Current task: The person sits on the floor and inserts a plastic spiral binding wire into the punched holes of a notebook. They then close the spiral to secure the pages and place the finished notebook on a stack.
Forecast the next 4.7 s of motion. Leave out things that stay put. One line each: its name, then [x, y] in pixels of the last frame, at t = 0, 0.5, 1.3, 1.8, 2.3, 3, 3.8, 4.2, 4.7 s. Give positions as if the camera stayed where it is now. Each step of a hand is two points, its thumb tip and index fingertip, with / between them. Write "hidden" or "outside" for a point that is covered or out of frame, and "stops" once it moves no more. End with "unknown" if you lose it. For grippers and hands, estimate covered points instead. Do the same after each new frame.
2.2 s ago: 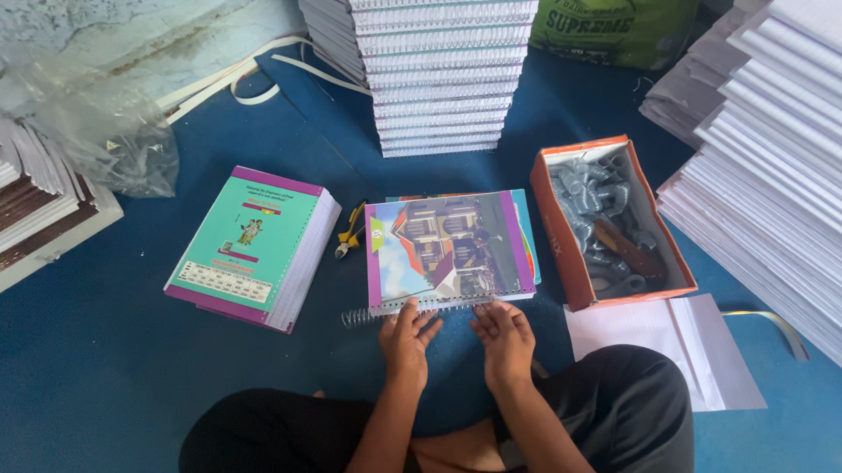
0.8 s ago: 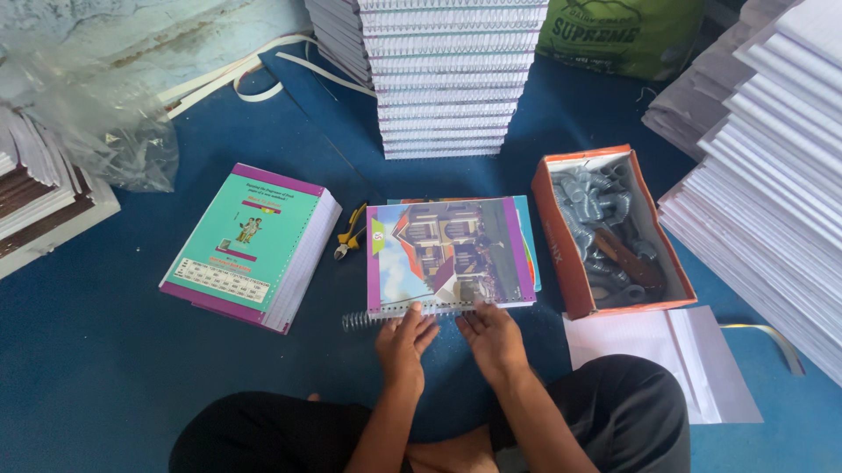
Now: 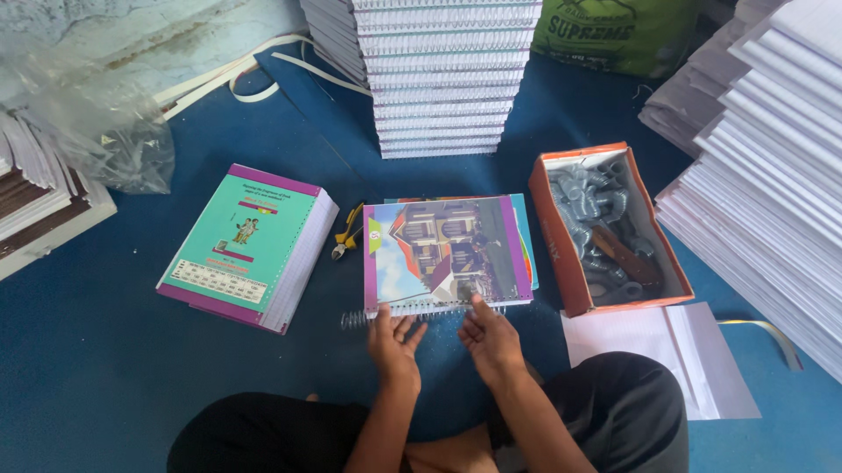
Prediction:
right hand: [477, 297]/[472, 307] [471, 296]/[466, 305] [464, 305]/[458, 298] [487, 302]/[478, 302] [508, 304]/[502, 307] [506, 289]/[490, 303] [472, 302]/[468, 300] [459, 305]/[456, 299] [459, 306]/[455, 296]

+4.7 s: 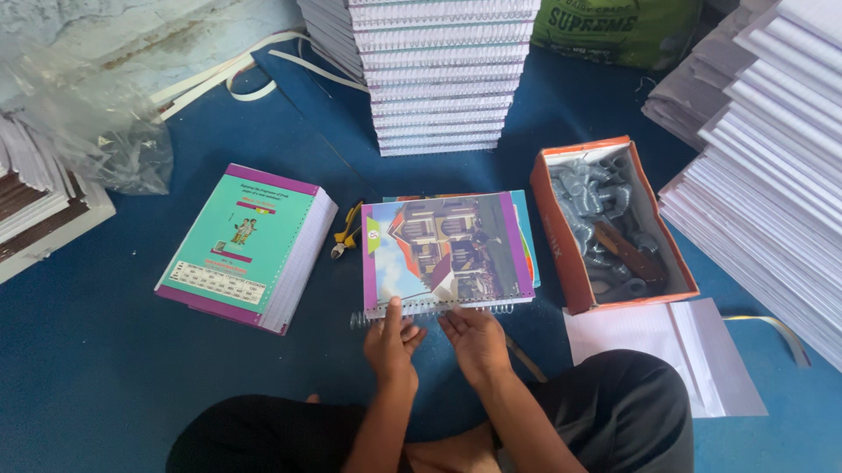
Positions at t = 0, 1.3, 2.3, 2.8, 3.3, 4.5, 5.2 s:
right hand: [460, 306]/[457, 295] [515, 315]/[507, 311] [513, 292]/[495, 310] [507, 286]/[492, 297] [480, 289]/[478, 302] [471, 297]/[466, 307] [484, 297]/[475, 298]

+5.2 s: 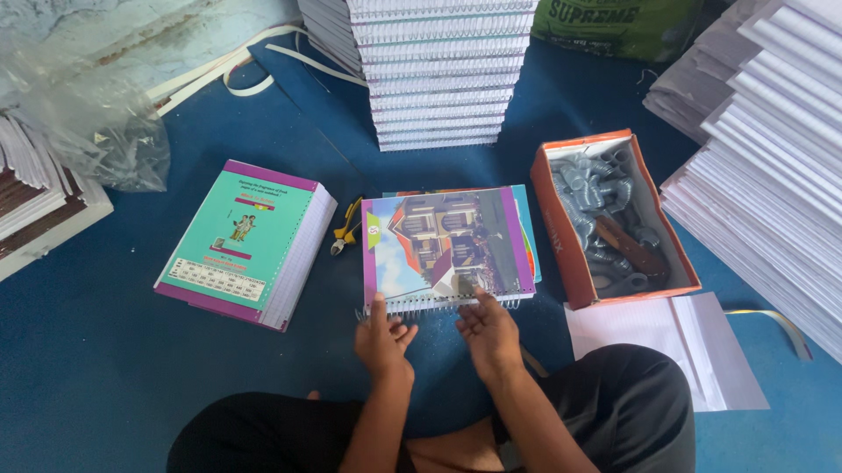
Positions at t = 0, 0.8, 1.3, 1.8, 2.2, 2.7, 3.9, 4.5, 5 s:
left hand: [380, 297]/[388, 311] [375, 299]/[390, 306] [384, 308]/[384, 299] [408, 304]/[399, 290] [399, 296]/[409, 302] [399, 295]/[407, 309] [386, 295]/[401, 303] [394, 297]/[402, 306] [392, 301]/[399, 305]
right hand: [481, 292]/[472, 294] [518, 295]/[510, 301] [521, 288]/[499, 300] [492, 281]/[478, 296] [474, 295]/[472, 294] [474, 297]/[468, 294] [504, 300]/[494, 296] [525, 298]/[525, 302] [526, 282]/[505, 301]

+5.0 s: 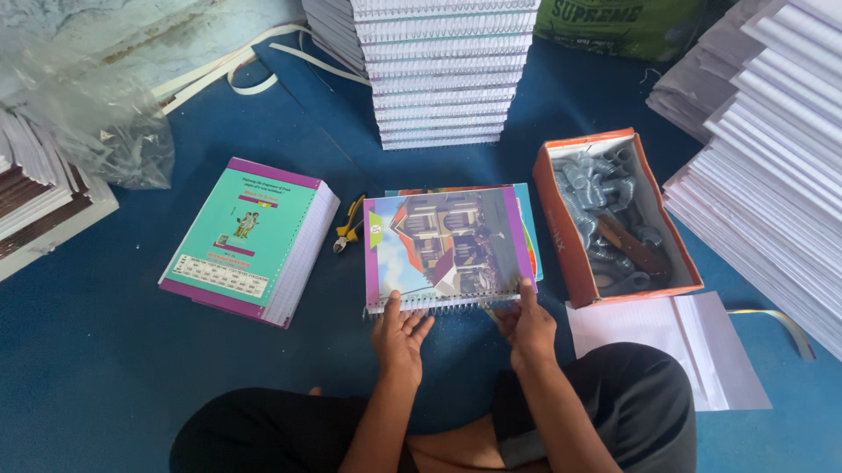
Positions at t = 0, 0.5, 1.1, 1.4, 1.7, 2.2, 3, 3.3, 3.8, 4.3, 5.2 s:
left hand: [394, 296]/[401, 301] [393, 289]/[405, 306] [407, 294]/[415, 306] [398, 303]/[403, 307] [388, 303]/[401, 297] [388, 304]/[400, 299] [395, 293]/[407, 310] [394, 293]/[406, 312] [387, 305]/[388, 300] [402, 300]/[403, 292] [413, 295]/[420, 299]
right hand: [527, 278]/[507, 297] [506, 296]/[500, 289] [484, 293]/[480, 291] [490, 289]/[480, 289] [476, 285]/[475, 295] [482, 290]/[483, 300] [537, 303]/[528, 304] [537, 291]/[530, 299] [534, 284]/[516, 300] [526, 278]/[505, 291] [512, 284]/[495, 288]

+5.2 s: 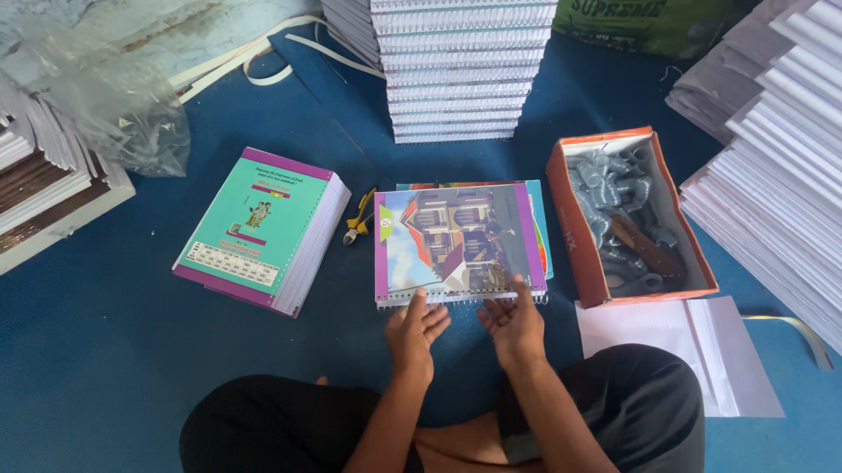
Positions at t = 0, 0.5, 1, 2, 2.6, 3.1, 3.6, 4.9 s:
purple-edged notebook with house cover: [459, 243] [459, 242] [455, 242] [464, 276] [468, 288] stops
clear plastic spiral coil: [462, 301] [462, 299] [461, 299] [469, 238] [469, 269] stops
left hand: [420, 291]/[427, 295] [396, 293]/[409, 300] [374, 287]/[367, 284] [375, 264]/[368, 245] [399, 293]/[387, 271] [402, 299]/[381, 256] [568, 291]/[562, 274] [561, 283]/[560, 271]
right hand: [519, 283]/[502, 286] [523, 282]/[505, 285] [531, 308]/[555, 275] [563, 258]/[572, 240] [525, 292]/[536, 265] [532, 294]/[538, 275] [538, 297]/[541, 269] [570, 286]/[561, 280]

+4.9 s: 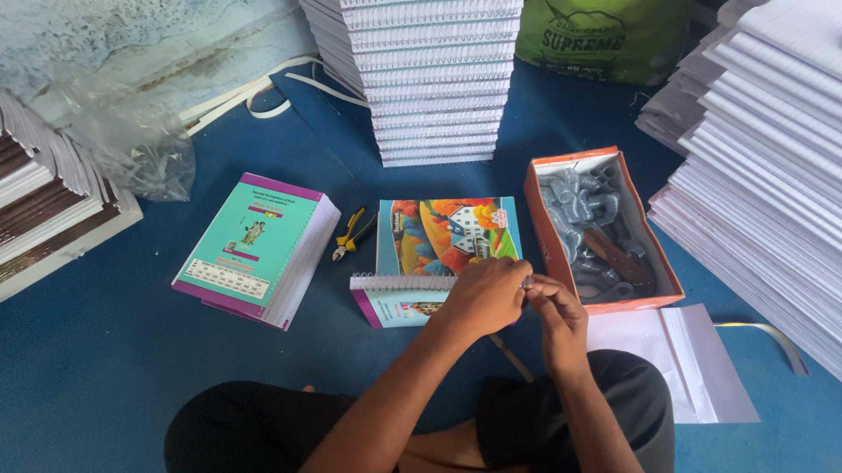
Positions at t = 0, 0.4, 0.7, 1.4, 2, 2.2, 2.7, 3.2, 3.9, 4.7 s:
left hand: [523, 291]/[522, 279] [521, 286]/[521, 277] [522, 293]/[522, 285] [524, 287]/[536, 276] [528, 290]/[534, 282] [527, 289]/[532, 277] [516, 289]/[534, 264] [520, 290]/[520, 275] [519, 290]/[521, 263] [425, 283]/[435, 267]
right hand: [535, 295]/[527, 290] [532, 291]/[525, 285] [534, 286]/[526, 282] [545, 284]/[533, 280] [546, 282]/[533, 281] [547, 281]/[536, 281] [551, 280]/[544, 278] [536, 281]/[530, 279] [542, 285]/[536, 271] [517, 293]/[514, 277]

